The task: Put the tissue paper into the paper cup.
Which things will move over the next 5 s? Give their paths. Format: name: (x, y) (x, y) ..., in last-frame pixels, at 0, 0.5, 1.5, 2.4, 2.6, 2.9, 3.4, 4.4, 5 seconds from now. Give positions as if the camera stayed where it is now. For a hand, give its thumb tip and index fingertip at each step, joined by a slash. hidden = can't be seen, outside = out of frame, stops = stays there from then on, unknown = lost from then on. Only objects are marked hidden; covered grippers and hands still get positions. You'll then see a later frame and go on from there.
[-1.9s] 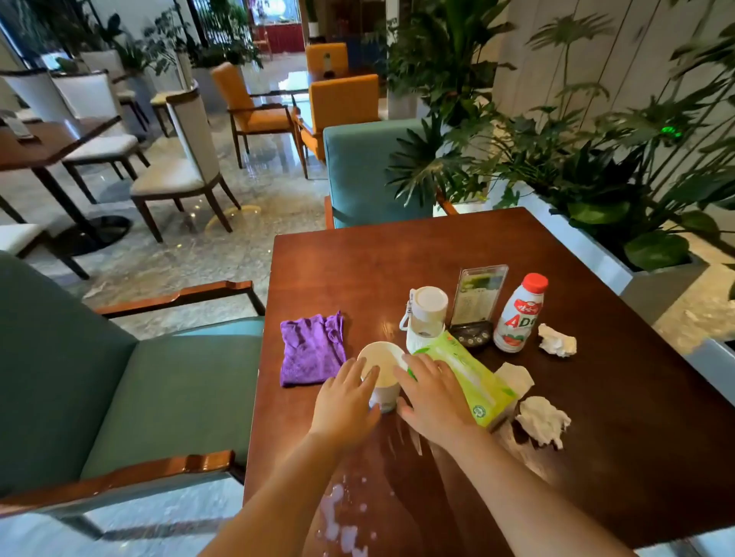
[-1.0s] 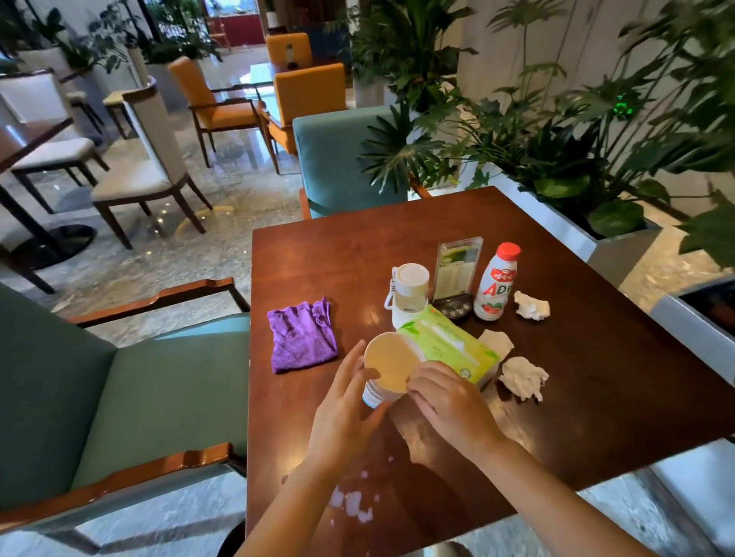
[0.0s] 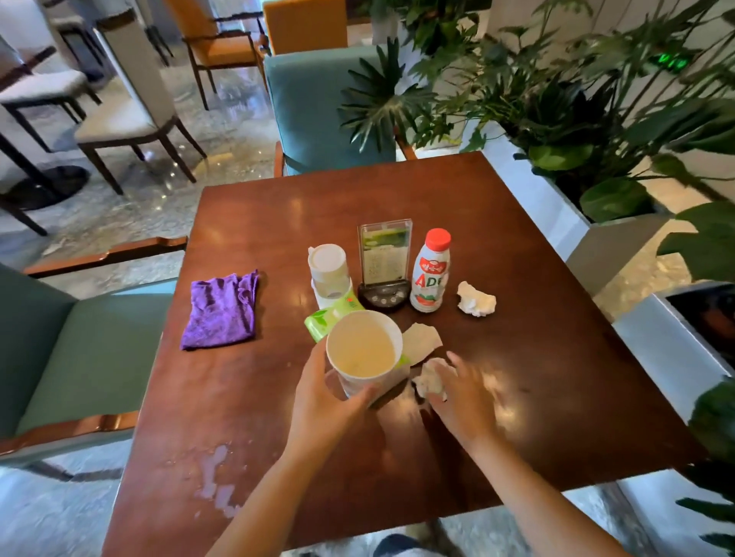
white paper cup: (364, 350) (392, 340) (391, 324) (387, 331) (393, 331) (381, 332) (365, 344) (363, 343) (369, 343)
crumpled white tissue: (432, 379) (465, 314) (387, 332) (384, 339) (391, 339) hidden hidden hidden hidden
crumpled white tissue: (475, 300) (475, 300) (472, 299) (455, 296) (410, 315) hidden hidden hidden hidden
flat white tissue piece: (420, 342) (420, 342) (420, 342) (420, 342) (420, 342) (420, 342) (420, 342) (417, 288) (368, 333)
left hand: (381, 384)/(348, 332) (417, 368)/(375, 316) (409, 351)/(373, 299) (403, 361)/(368, 310) (416, 352)/(388, 302) (403, 360)/(373, 312) (384, 370)/(345, 320) (381, 371)/(342, 318) (380, 369)/(358, 325)
right hand: (428, 387)/(429, 365) (463, 328)/(474, 308) (476, 304)/(476, 280) (467, 308)/(459, 279) (428, 324)/(430, 289) (389, 354)/(384, 340) (437, 348)/(434, 319) (427, 308)/(428, 302) (365, 384)/(359, 365)

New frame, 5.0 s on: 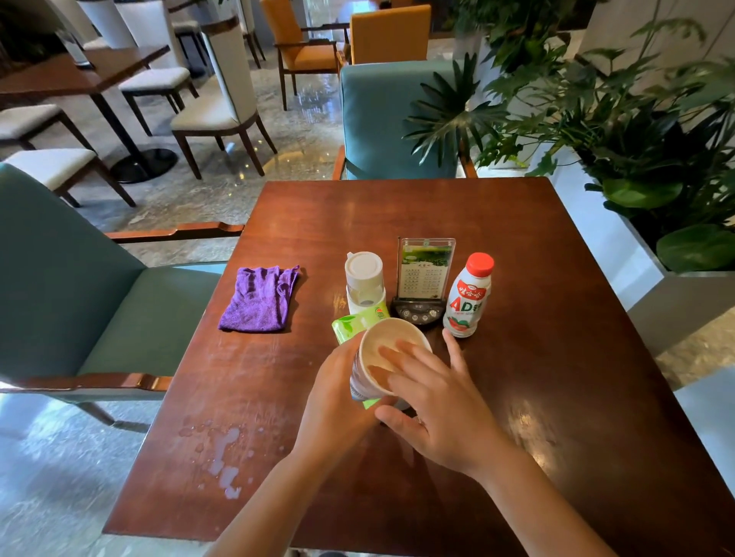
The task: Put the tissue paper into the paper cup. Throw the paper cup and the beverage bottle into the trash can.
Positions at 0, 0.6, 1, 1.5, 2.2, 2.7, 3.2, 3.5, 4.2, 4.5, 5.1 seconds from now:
white paper cup: (388, 358) (377, 359) (366, 362) (301, 329) outside (7, 458) (111, 458) (171, 469) (214, 467) stops
flat white tissue piece: (388, 348) (381, 359) (372, 363) (292, 334) outside outside hidden hidden hidden hidden hidden
red-capped beverage bottle: (467, 296) (467, 296) (468, 300) (410, 279) (25, 410) (47, 442) (144, 472) (207, 481) (233, 488) (224, 496) (224, 496)
left hand: (396, 386)/(380, 338) (392, 391)/(360, 333) (386, 394)/(349, 340) (317, 367)/(276, 316) outside outside (83, 473)/(78, 444) (155, 473)/(151, 455) (199, 481)/(193, 461) (154, 469)/(159, 458) outside
right hand: (375, 399)/(374, 379) (475, 291)/(482, 245) (472, 283)/(469, 254) (409, 276)/(395, 234) outside outside (97, 470)/(99, 445) (170, 477)/(175, 458) (207, 475)/(215, 459) (170, 474)/(185, 456) outside/(4, 418)

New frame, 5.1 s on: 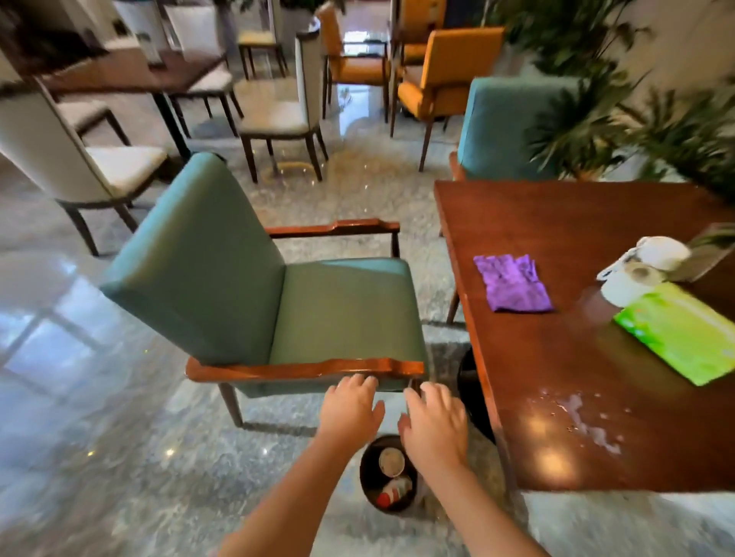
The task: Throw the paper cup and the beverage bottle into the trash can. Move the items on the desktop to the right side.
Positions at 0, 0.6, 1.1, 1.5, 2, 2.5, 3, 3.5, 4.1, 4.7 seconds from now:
green tissue pack: (682, 331) (682, 331) (682, 331) (682, 331) (699, 330) outside outside outside outside outside
acrylic menu stand: (704, 253) (704, 253) (704, 253) (704, 253) (704, 253) (704, 253) (704, 253) (704, 253) (704, 253) outside
left hand: (382, 393)/(374, 379) (545, 369)/(532, 359) (646, 366)/(641, 354) (687, 388)/(679, 369) (716, 384)/(680, 352) (725, 383)/(684, 354) (728, 382)/(689, 351) stops
right hand: (401, 410)/(405, 387) (577, 387)/(584, 364) (692, 361)/(696, 335) (709, 348)/(717, 311) (728, 360)/(714, 311) outside outside outside outside outside

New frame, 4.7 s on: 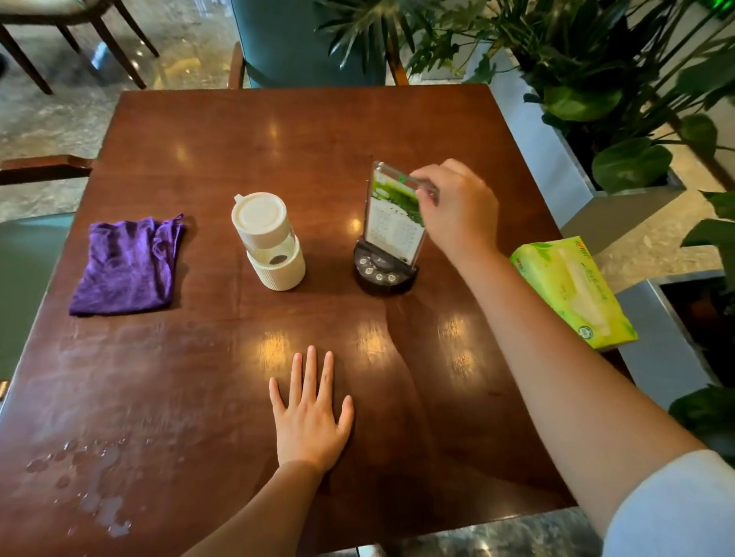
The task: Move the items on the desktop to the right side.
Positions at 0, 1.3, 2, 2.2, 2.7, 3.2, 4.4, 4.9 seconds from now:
acrylic menu stand: (393, 227) (494, 253) stops
white water bottle with strap: (269, 241) (269, 241) (268, 240) (297, 249) (495, 320) (534, 331) (510, 337) (510, 337)
left hand: (345, 393)/(323, 350) (344, 393)/(321, 350) (347, 396)/(325, 355) (346, 395)/(324, 353) (346, 394)/(323, 351) (344, 394)/(322, 351) (233, 378)/(237, 371) (92, 299)/(100, 301)
right hand: (429, 183)/(418, 171) (394, 284)/(400, 236) (258, 250)/(241, 199) (289, 265)/(281, 211) (477, 336)/(500, 277) (523, 334)/(547, 284) (286, 351)/(277, 335) (158, 275)/(159, 260)

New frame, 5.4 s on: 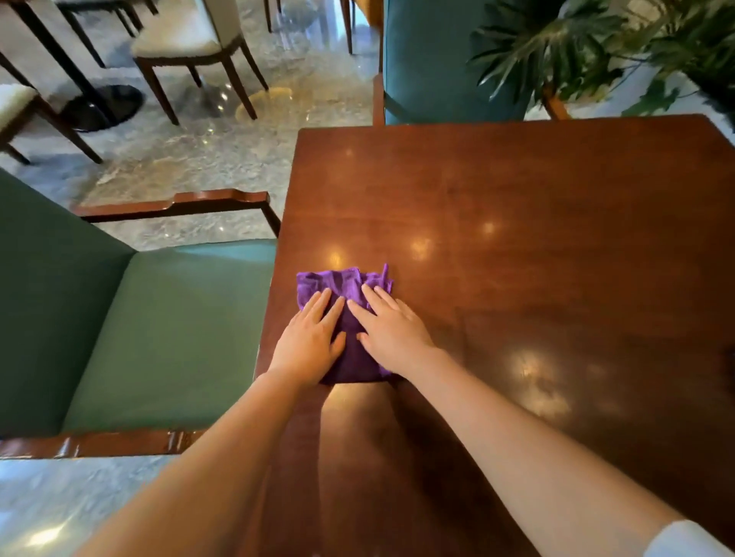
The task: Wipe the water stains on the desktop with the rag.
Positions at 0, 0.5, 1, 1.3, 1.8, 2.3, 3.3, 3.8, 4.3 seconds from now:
purple rag: (346, 324) (393, 324) (538, 357) (606, 410) (613, 418) (451, 453) outside outside outside
left hand: (343, 328)/(339, 292) (391, 320)/(392, 297) (526, 373)/(539, 334) (581, 429)/(594, 397) (378, 398)/(376, 353) stops
right hand: (359, 324)/(350, 291) (423, 316)/(402, 297) (571, 357)/(549, 327) (641, 414)/(612, 378) (561, 421)/(572, 369) (416, 492)/(410, 423) outside/(533, 506) outside/(359, 512) outside/(508, 543)

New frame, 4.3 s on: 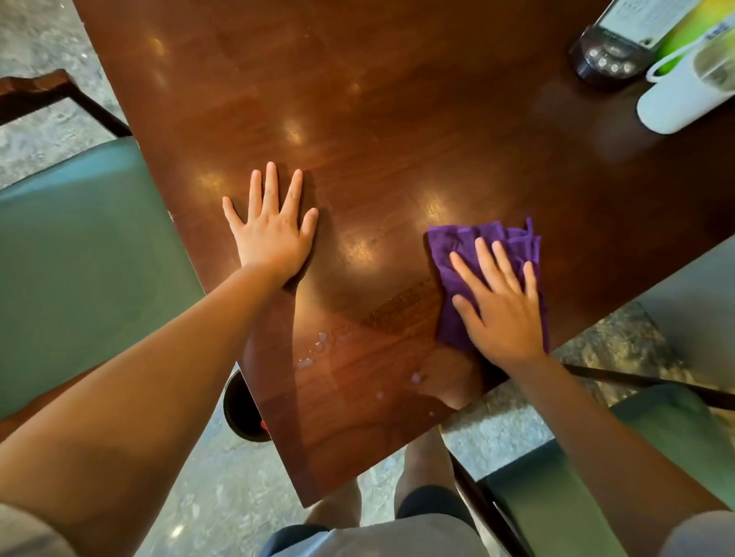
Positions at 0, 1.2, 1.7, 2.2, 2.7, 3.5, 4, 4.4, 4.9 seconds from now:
purple rag: (487, 287) (383, 311) (307, 383) (325, 439) (384, 368) (328, 272) (307, 262) (302, 258) (252, 225)
left hand: (311, 206)/(293, 170) (311, 207)/(294, 171) (311, 206)/(294, 171) (310, 206)/(293, 170) (310, 206)/(293, 170) (275, 188)/(260, 158) (320, 268)/(306, 216) (301, 263)/(282, 219) (252, 225)/(221, 186)
right hand: (456, 293)/(456, 254) (351, 327)/(346, 283) (275, 435)/(251, 394) (301, 487)/(285, 477) (401, 346)/(393, 325) (303, 286)/(298, 227) (333, 275)/(318, 233) (322, 260)/(311, 237) (274, 223)/(255, 186)

